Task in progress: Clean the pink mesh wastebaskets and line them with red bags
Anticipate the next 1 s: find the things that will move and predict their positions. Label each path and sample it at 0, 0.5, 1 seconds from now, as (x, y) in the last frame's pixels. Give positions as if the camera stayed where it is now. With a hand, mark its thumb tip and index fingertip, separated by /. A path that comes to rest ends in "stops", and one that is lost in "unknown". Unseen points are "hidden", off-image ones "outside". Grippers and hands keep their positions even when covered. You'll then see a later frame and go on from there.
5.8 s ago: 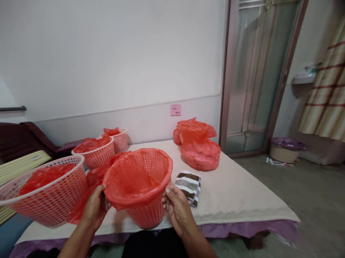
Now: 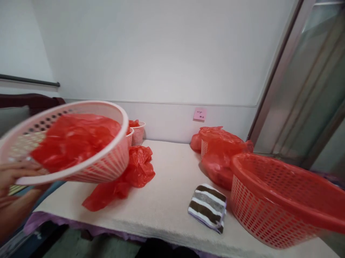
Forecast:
pale pink mesh wastebasket: hidden (148, 186) (147, 195)
filled red plastic bag: hidden (147, 187) (142, 194)

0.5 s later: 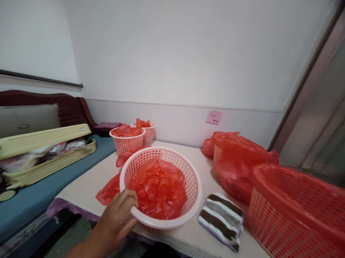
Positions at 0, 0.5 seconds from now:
pale pink mesh wastebasket: (161, 188) (159, 197)
filled red plastic bag: (159, 188) (155, 196)
left hand: (135, 210)/(138, 209) (134, 225)/(134, 225)

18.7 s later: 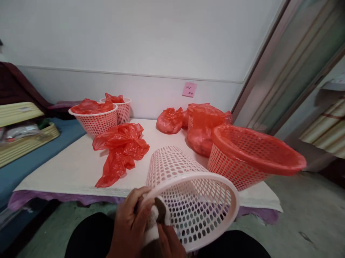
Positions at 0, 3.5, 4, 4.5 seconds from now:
pale pink mesh wastebasket: (183, 197) (177, 199) (176, 197) (180, 199)
brown and white striped towel: hidden (150, 208) (146, 224) hidden
left hand: (149, 197)/(150, 191) (134, 209)/(139, 203) (135, 184)/(137, 185) (129, 201)/(133, 196)

